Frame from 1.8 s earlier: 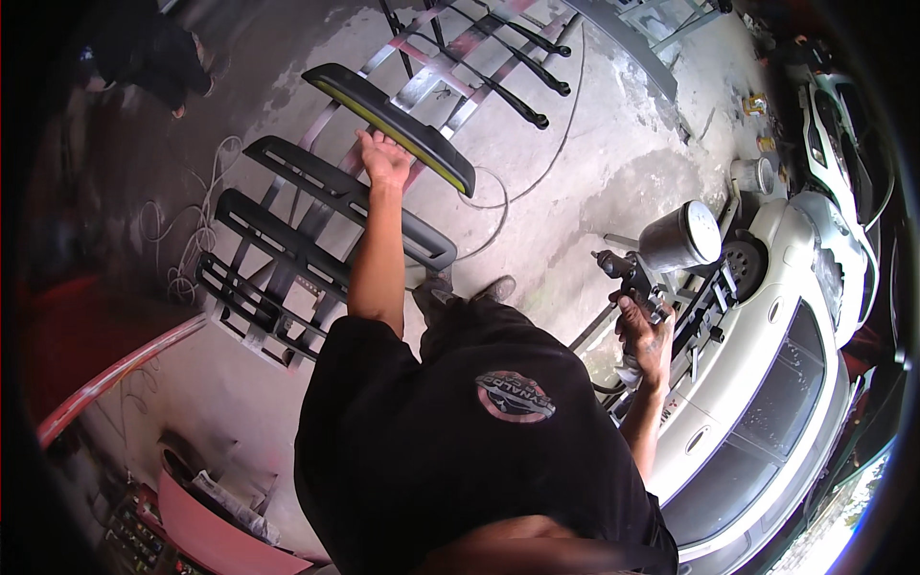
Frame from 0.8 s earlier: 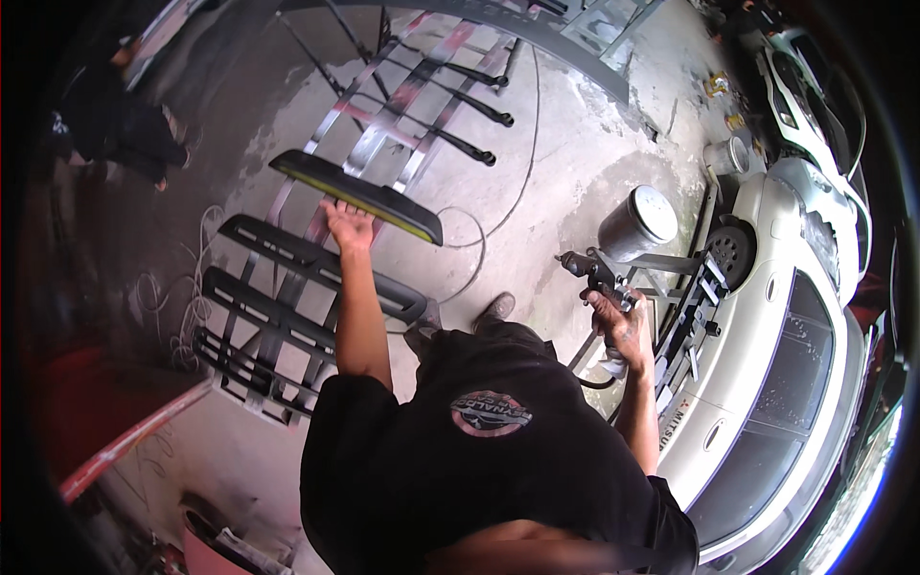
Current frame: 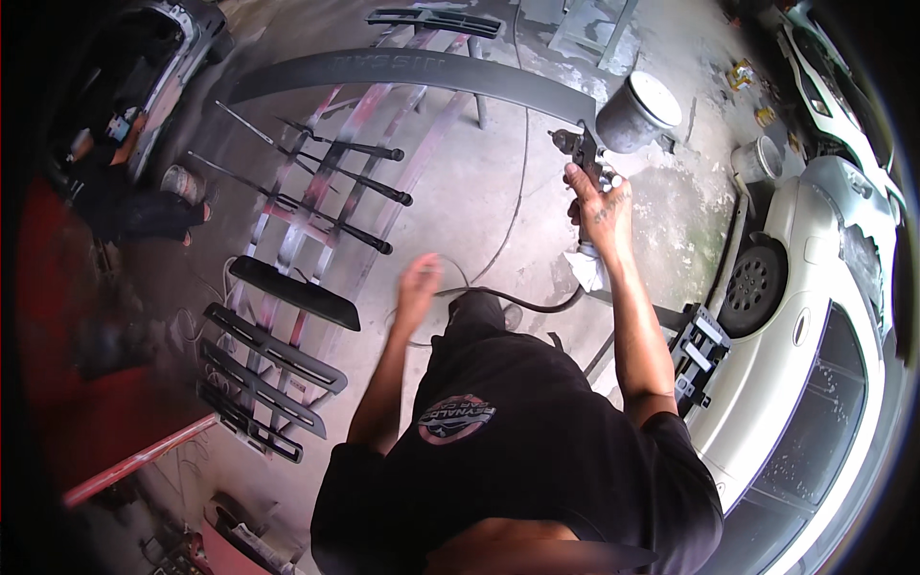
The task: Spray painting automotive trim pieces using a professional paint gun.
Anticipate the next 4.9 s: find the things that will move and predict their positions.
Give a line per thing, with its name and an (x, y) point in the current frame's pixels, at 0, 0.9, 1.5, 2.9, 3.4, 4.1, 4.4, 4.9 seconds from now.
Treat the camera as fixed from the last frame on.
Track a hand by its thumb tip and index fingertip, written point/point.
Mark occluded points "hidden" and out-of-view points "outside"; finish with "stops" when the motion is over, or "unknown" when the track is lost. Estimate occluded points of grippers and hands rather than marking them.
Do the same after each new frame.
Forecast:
paint spray gun with metal cup: (604, 135) (545, 15) outside outside outside outside outside outside
black air hose: (529, 305) (534, 188) (504, 138) (488, 122) (447, 102) (439, 102) (496, 108) (474, 120)
left hand: (438, 273)/(434, 257) (473, 299)/(472, 299) (465, 278)/(464, 281) (451, 280)/(448, 298) (457, 255)/(458, 268) (459, 255)/(453, 265) (457, 273)/(449, 282) (451, 281)/(448, 293)
right hand: (570, 169)/(577, 182) (525, 38)/(534, 43) (462, 10)/(471, 9) (453, 11)/(464, 16) (391, 3)/(396, 3) outside/(380, 5) (436, 6)/(449, 13) (425, 3)/(437, 13)

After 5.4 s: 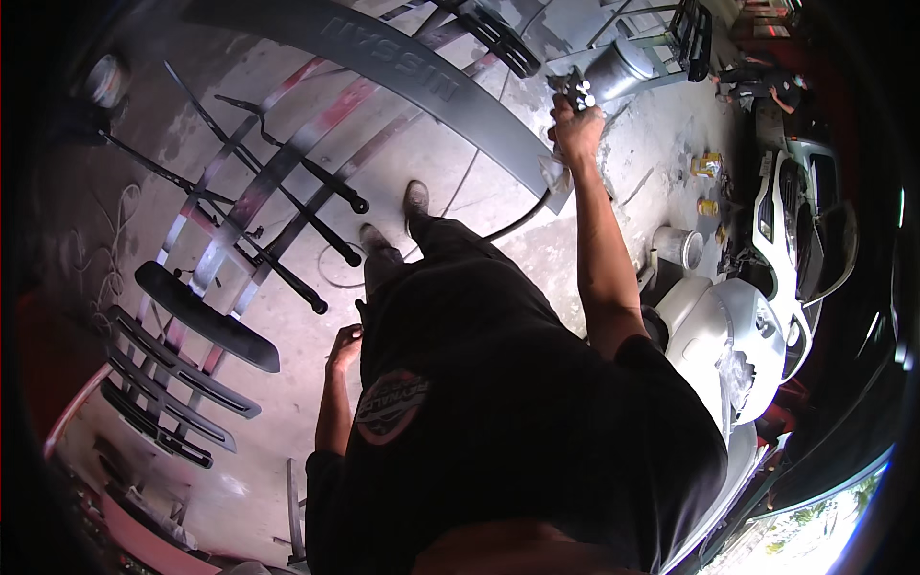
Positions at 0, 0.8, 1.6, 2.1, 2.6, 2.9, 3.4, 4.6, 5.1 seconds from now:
paint spray gun with metal cup: (589, 83) (613, 121) (646, 138) (634, 68) (603, 37) outside outside outside outside
black air hose: (503, 233) (535, 269) (608, 244) (617, 170) (622, 117) (602, 79) (600, 58) (571, 48) (565, 35)
left hand: (367, 331)/(359, 342) (384, 327)/(374, 333) (507, 302)/(498, 310) (547, 278)/(539, 283) (583, 221)/(583, 226) (594, 179)/(595, 182) (612, 150)/(613, 148) (592, 147)/(588, 147) (589, 140)/(587, 141)
right hand: (560, 100)/(555, 107) (591, 134)/(585, 145) (646, 167)/(639, 162) (641, 89)/(631, 78) (623, 54)/(607, 43) (583, 3)/outside (585, 11)/(570, 9) outside outside

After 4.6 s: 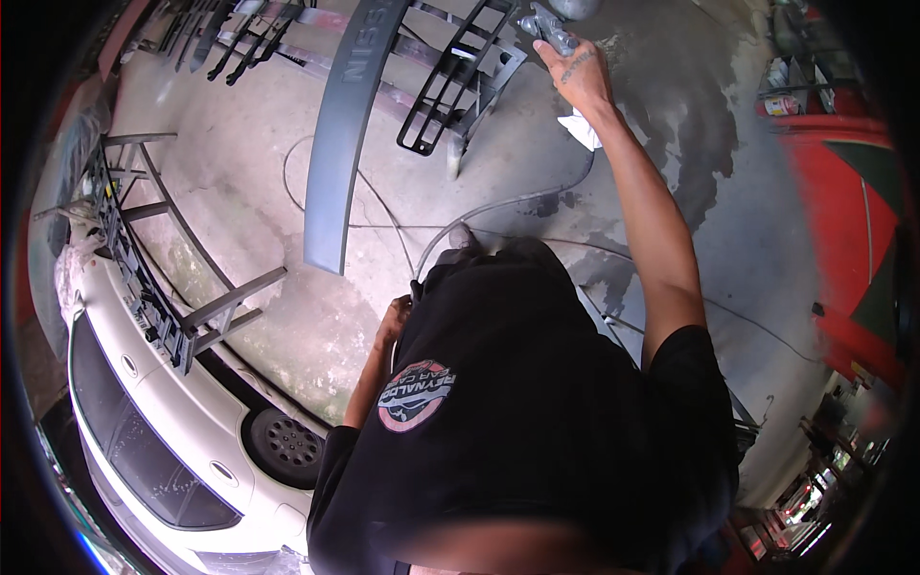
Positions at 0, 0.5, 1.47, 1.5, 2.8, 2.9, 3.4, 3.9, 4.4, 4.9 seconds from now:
paint spray gun with metal cup: (552, 23) (553, 3) (557, 34) (546, 43) (545, 56) (579, 20) outside outside outside outside
black air hose: (497, 206) (517, 193) (555, 205) (554, 208) (553, 219) (560, 198) (625, 143) (672, 85) (620, 4) (587, 14)
left hand: (414, 308)/(418, 307) (421, 303)/(422, 303) (436, 295)/(442, 288) (434, 297)/(438, 292) (436, 295)/(438, 296) (439, 291)/(441, 291) (505, 277)/(506, 278) (593, 231)/(598, 222) (608, 152)/(610, 146) (626, 133)/(625, 142)
right hand: (532, 48)/(546, 50) (541, 26)/(556, 32) (555, 54)/(568, 60) (547, 67)/(561, 73) (545, 94)/(553, 88) (569, 52)/(579, 50) (612, 16)/(620, 24) outside outside outside

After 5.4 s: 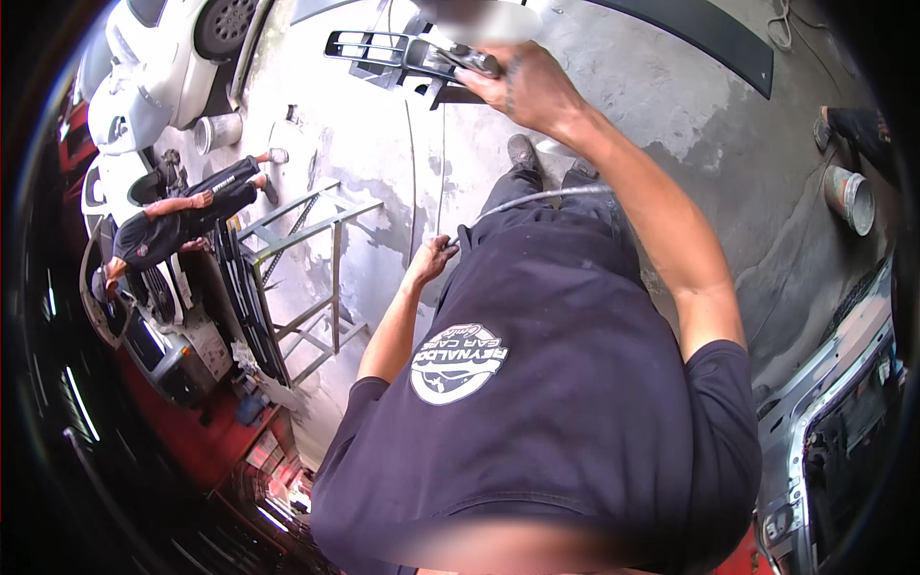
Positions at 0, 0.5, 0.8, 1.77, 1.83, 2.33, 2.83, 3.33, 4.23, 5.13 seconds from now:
paint spray gun with metal cup: (460, 43) (501, 41) (432, 29) (363, 6) (371, 12) (362, 6) (325, 4) (326, 29) (300, 45) (341, 40)
black air hose: (535, 197) (572, 192) (545, 164) (569, 90) (572, 86) (568, 62) (521, 51) (532, 82) (475, 110) (529, 122)
left hand: (456, 247)/(448, 248) (477, 241)/(476, 235) (474, 236)/(469, 235) (535, 204)/(531, 203) (538, 203)/(533, 200) (548, 184)/(543, 180) (543, 183)/(541, 181) (532, 191)/(529, 187) (514, 217)/(516, 212) (514, 210)/(512, 206)
right hand: (463, 78)/(475, 67) (505, 72)/(515, 59) (433, 53)/(447, 30) (388, 9)/(391, 1) (402, 10)/(402, 3) (390, 5)/outside (345, 4)/(319, 17) (351, 33)/(351, 22) (301, 54)/(304, 39) (365, 48)/(368, 32)

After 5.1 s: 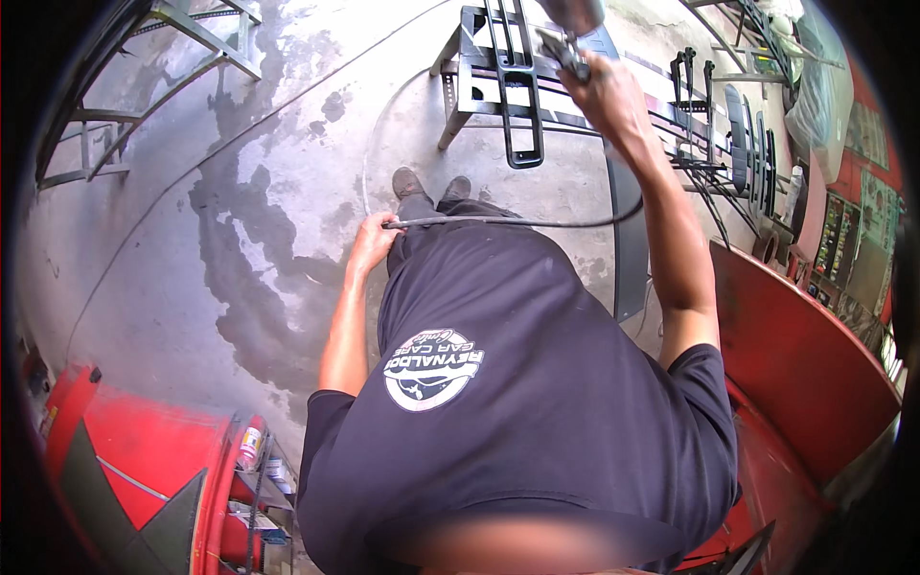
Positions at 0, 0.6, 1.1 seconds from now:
paint spray gun with metal cup: (568, 40) (599, 89) (597, 119)
black air hose: (520, 221) (526, 236) (498, 237)
left hand: (400, 231)/(400, 226) (406, 238)/(403, 233) (384, 221)/(382, 214)
right hand: (563, 70)/(575, 66) (590, 116)/(599, 110) (576, 150)/(587, 135)

